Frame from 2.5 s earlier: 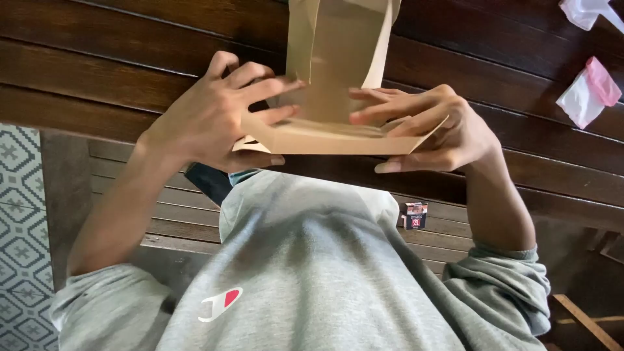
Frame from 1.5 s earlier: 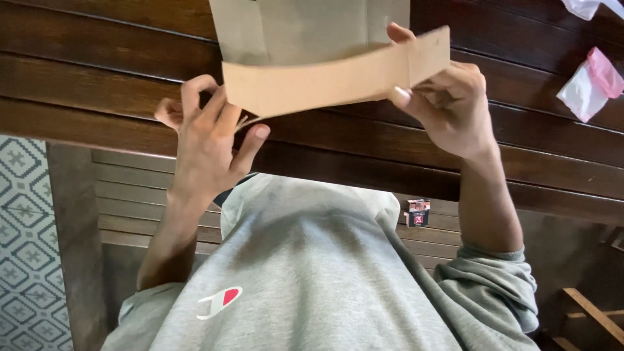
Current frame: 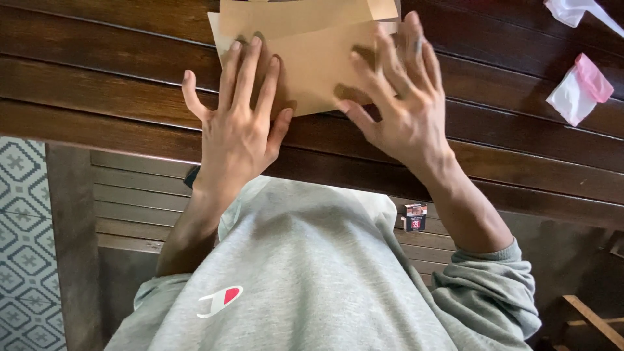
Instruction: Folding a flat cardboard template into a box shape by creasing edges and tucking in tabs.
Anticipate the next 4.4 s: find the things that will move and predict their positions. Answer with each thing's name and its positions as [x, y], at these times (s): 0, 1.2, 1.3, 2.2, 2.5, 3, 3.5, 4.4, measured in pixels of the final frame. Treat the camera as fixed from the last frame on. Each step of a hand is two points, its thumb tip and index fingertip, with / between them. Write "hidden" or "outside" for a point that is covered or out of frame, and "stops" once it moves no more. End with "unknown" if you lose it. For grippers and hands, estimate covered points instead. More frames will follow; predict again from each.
brown cardboard box template: [307, 54] [307, 51] [306, 52] [301, 55] [282, 55] [270, 56] [272, 40] [269, 51]
left hand: [292, 103]/[275, 58] [301, 130]/[307, 111] [299, 131]/[308, 110] [339, 101]/[379, 57] [337, 88]/[346, 25] [320, 31]/outside [342, 16]/outside [323, 29]/outside
right hand: [333, 97]/[353, 52] [311, 155]/[310, 113] [309, 155]/[312, 106] [337, 128]/[341, 103] [331, 107]/[341, 81] [338, 57]/[338, 38] [341, 40]/[342, 26] [320, 133]/[322, 117]

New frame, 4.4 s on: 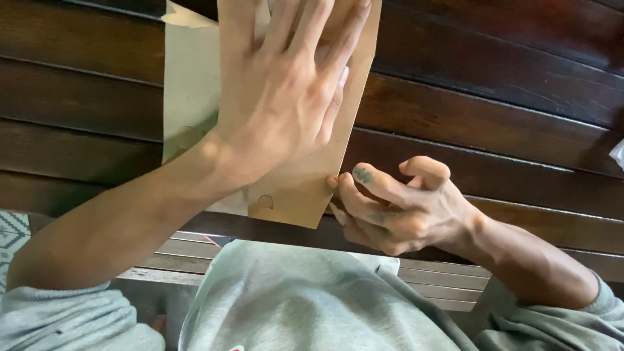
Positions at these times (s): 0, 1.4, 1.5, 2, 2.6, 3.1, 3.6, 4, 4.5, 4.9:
brown cardboard box template: [268, 102] [276, 114] [278, 114] [278, 116] [276, 114] [283, 126] [298, 129] [321, 112] [358, 131] [358, 117]
left hand: [338, 69]/outside [368, 88]/[381, 20] [357, 99]/[383, 23] [371, 122]/[382, 25] [350, 103]/[382, 27] [368, 126]/[403, 42] [338, 219]/[333, 181] [278, 216]/[306, 183] [329, 232]/[340, 207] [339, 226]/[338, 182]
right hand: [333, 205]/[336, 186] [387, 81]/[390, 101] [391, 81]/[397, 101] [365, 147]/[370, 147] [343, 229]/[339, 210] [345, 180]/[358, 153] [339, 189]/[359, 169] [341, 214]/[371, 174] [353, 227]/[371, 199] [328, 231]/[339, 196]

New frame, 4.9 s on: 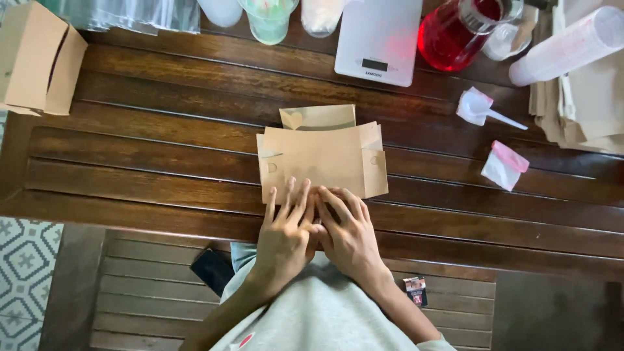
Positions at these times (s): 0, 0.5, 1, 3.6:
left hand: [319, 225]/[315, 195] [297, 216]/[301, 204] [295, 215]/[294, 205] [219, 249]/[258, 250]
right hand: [311, 222]/[316, 203] [315, 228]/[323, 201] [313, 230]/[332, 194] [324, 208]/[335, 197]

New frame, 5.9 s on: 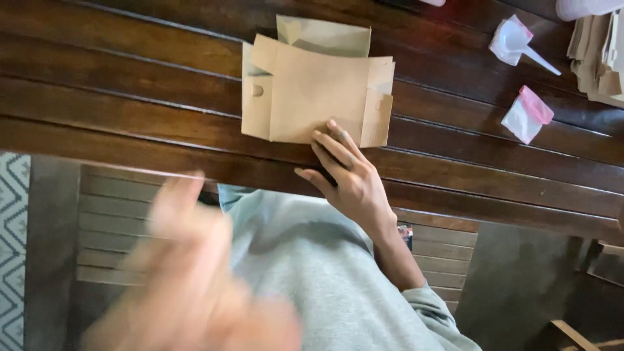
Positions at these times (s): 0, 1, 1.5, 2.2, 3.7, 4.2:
brown cardboard box template: [318, 88] [318, 87] [326, 95] [315, 121] [322, 109] [323, 111]
left hand: [214, 276]/[191, 196] [291, 140]/[257, 66] [299, 146]/[255, 53] [262, 138]/[256, 112] [275, 30]/[303, 39] [306, 48]/[302, 47]
right hand: [301, 173]/[313, 143] [351, 130]/[377, 102] [344, 141]/[410, 69] [359, 233]/[349, 161] [380, 46]/[377, 46] [389, 75]/[376, 56]

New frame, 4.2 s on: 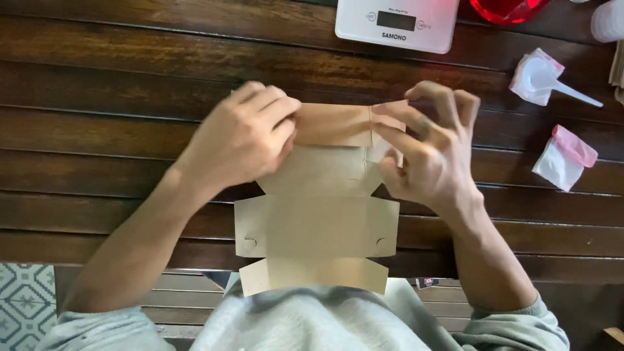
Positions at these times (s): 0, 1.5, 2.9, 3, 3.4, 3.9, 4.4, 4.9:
left hand: [293, 126]/[288, 123] [295, 140]/[309, 101] [289, 139]/[280, 104] [297, 140]/[282, 101] [279, 118]/[276, 106] [295, 136]/[273, 109] [285, 129]/[274, 111] [293, 137]/[274, 107]
right hand: [391, 147]/[374, 125] [320, 154]/[344, 110] [312, 157]/[340, 112] [305, 162]/[323, 119] [254, 169]/[275, 113] [314, 154]/[349, 111] [257, 196]/[286, 115] [311, 180]/[343, 116]

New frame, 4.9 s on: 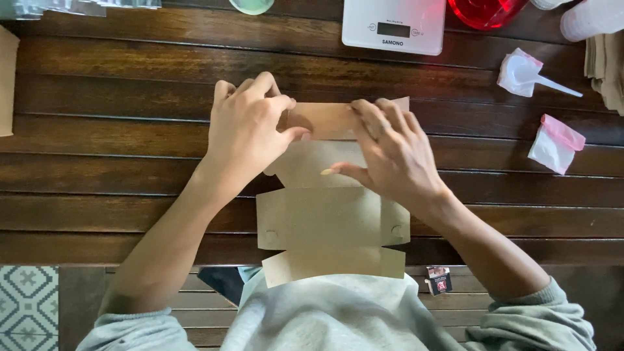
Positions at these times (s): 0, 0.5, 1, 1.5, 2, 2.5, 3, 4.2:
brown cardboard box template: [332, 185] [337, 186] [336, 186] [334, 195] [340, 174] [338, 189] [339, 192] [335, 193]
left hand: [307, 135]/[290, 108] [322, 141]/[350, 110] [297, 140]/[314, 103] [291, 149]/[301, 114] [284, 90]/[316, 98] [287, 187]/[298, 189] [320, 196]/[329, 147] [301, 168]/[281, 144]
right hand: [327, 170]/[353, 111] [351, 172]/[358, 111] [348, 157]/[368, 103] [385, 112]/[379, 111] [436, 127]/[404, 106] [394, 174]/[380, 171] [393, 209]/[363, 163] [363, 182]/[375, 143]

